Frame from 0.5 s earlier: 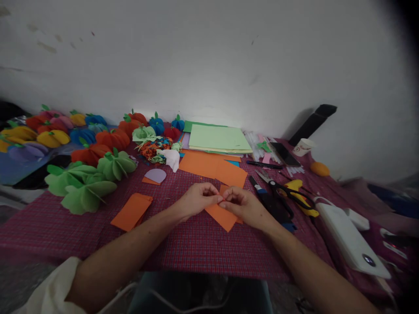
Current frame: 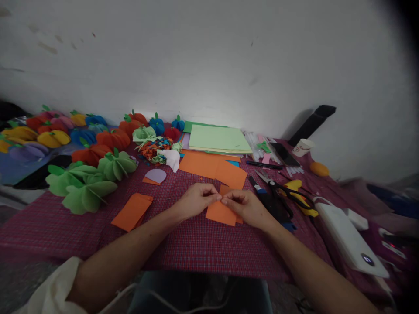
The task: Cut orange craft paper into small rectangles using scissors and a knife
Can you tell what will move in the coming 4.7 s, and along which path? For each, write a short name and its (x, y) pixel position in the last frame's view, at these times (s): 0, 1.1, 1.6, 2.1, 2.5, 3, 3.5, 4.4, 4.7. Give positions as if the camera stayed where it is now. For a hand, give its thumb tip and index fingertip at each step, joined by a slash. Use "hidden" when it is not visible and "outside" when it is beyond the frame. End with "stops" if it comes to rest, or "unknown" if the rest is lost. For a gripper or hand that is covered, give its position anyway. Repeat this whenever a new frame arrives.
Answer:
small folded orange paper: (221, 212) (217, 210) (219, 211) (221, 209) (222, 208) (222, 211) (219, 207) (223, 175) (149, 198)
left hand: (222, 198)/(218, 202) (219, 198)/(217, 204) (220, 199)/(217, 206) (220, 197)/(216, 204) (220, 197)/(217, 204) (221, 199)/(216, 208) (218, 196)/(216, 204) (229, 230)/(220, 236) (229, 239)/(227, 237)
right hand: (223, 200)/(224, 207) (225, 199)/(225, 205) (226, 199)/(226, 205) (228, 197)/(230, 203) (231, 197)/(235, 205) (226, 198)/(227, 204) (233, 194)/(233, 200) (231, 172)/(232, 175) (160, 187)/(161, 187)

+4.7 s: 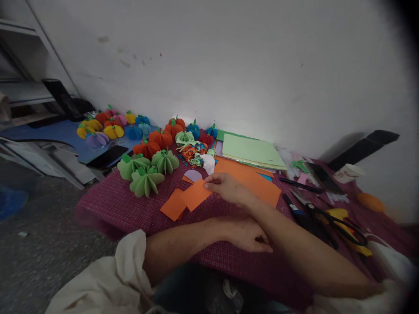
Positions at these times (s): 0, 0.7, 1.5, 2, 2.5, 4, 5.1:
small folded orange paper: (196, 194) (176, 202) stops
orange paper rectangle: hidden hidden (268, 217) (269, 217) (267, 211) (272, 207) (273, 206)
left hand: (272, 251)/(267, 249) (259, 240)/(267, 243) (255, 225)/(262, 230) (255, 224)/(263, 231) (261, 207)/(259, 201) (261, 198)/(263, 194) (268, 201)/(268, 205)
right hand: (206, 186)/(206, 186) (184, 192)/(184, 192) (271, 208)/(268, 199) (267, 210)/(266, 202) (271, 205)/(270, 207) (280, 203)/(270, 200) (284, 204)/(271, 200)

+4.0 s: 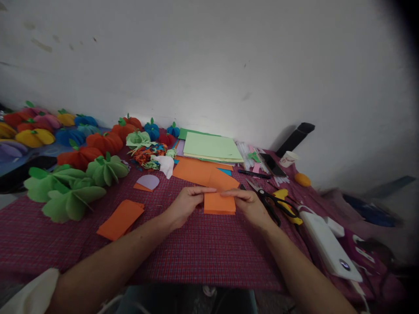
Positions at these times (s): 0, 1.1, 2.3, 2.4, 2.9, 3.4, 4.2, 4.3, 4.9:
orange paper rectangle: (219, 203) (220, 202) (219, 202) (218, 201) (217, 199) (213, 205) (215, 211) (216, 213) (219, 217)
left hand: (212, 196)/(216, 191) (217, 198)/(219, 202) (215, 203)/(215, 203) (215, 202)/(215, 201) (215, 200)/(215, 197) (212, 198)/(213, 201) (216, 204)/(213, 210) (217, 206)/(214, 212) (218, 205)/(215, 216)
right hand: (230, 197)/(221, 196) (233, 197)/(221, 196) (232, 196)/(224, 192) (234, 191)/(227, 186) (225, 201)/(226, 211) (221, 206)/(224, 216) (219, 205)/(218, 208) (219, 204)/(218, 208) (222, 204)/(221, 210)

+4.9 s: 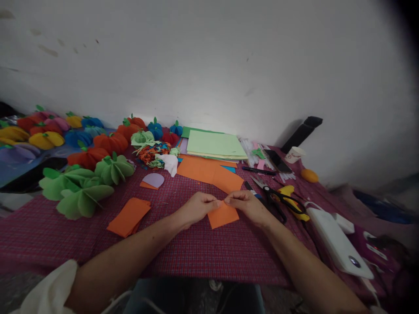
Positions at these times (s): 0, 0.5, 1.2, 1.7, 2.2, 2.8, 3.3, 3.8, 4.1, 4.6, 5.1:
orange paper rectangle: (223, 214) (235, 207) (221, 195) (220, 197) (224, 198) (224, 203) (225, 214) (237, 206) (231, 208) (229, 212) (220, 190)
left hand: (223, 202)/(219, 213) (213, 191)/(216, 199) (214, 188)/(215, 196) (217, 193)/(218, 197) (218, 196)/(213, 206) (220, 198)/(215, 208) (221, 202)/(208, 211) (225, 208)/(224, 218) (228, 205)/(217, 214) (228, 206)/(212, 210) (217, 190)/(217, 195)
right hand: (226, 200)/(226, 207) (238, 195)/(238, 200) (235, 191)/(233, 199) (228, 196)/(234, 206) (229, 196)/(231, 204) (230, 193)/(231, 200) (223, 199)/(221, 201) (236, 187)/(240, 194) (231, 189)/(234, 196) (227, 198)/(227, 200) (241, 181)/(235, 189)

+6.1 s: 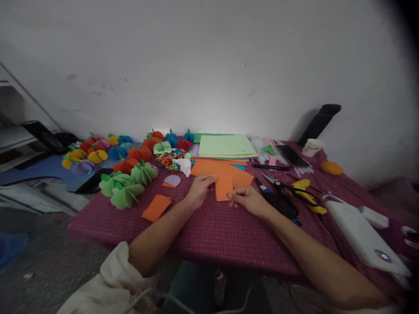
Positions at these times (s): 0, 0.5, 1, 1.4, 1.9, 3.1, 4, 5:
small folded orange paper: (156, 208) (156, 208) (156, 208) (158, 208) (158, 208) (231, 180) (238, 202) (240, 199)
orange paper rectangle: (224, 188) (226, 189) (233, 184) (229, 190) (229, 191) hidden (245, 197) (244, 203)
left hand: (217, 177)/(220, 180) (222, 187)/(215, 196) (176, 204)/(177, 195) (158, 212)/(153, 204) (156, 211)/(152, 203) (232, 185)/(227, 195) (237, 194)/(227, 203) (237, 198)/(226, 205)
right hand: (228, 195)/(230, 205) (229, 190)/(235, 197) (235, 185)/(240, 193) (230, 190)/(237, 198) (230, 193)/(239, 199) unknown

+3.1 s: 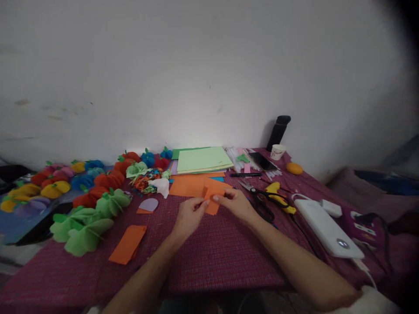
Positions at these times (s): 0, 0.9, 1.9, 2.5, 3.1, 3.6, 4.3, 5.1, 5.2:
small folded orange paper: (206, 197) (213, 219) (213, 216) (202, 201) (204, 198) (206, 200) (207, 203) stops
orange paper rectangle: hidden (222, 213) (222, 220) (211, 201) (216, 201) (214, 200) (213, 203) stops
left hand: (208, 202)/(205, 213) (214, 210)/(206, 223) (215, 214)/(205, 224) (204, 201)/(202, 213) (205, 207)/(213, 203) (204, 201)/(208, 195) (205, 203)/(209, 206) (203, 198)/(209, 200) (203, 198)/(209, 199)

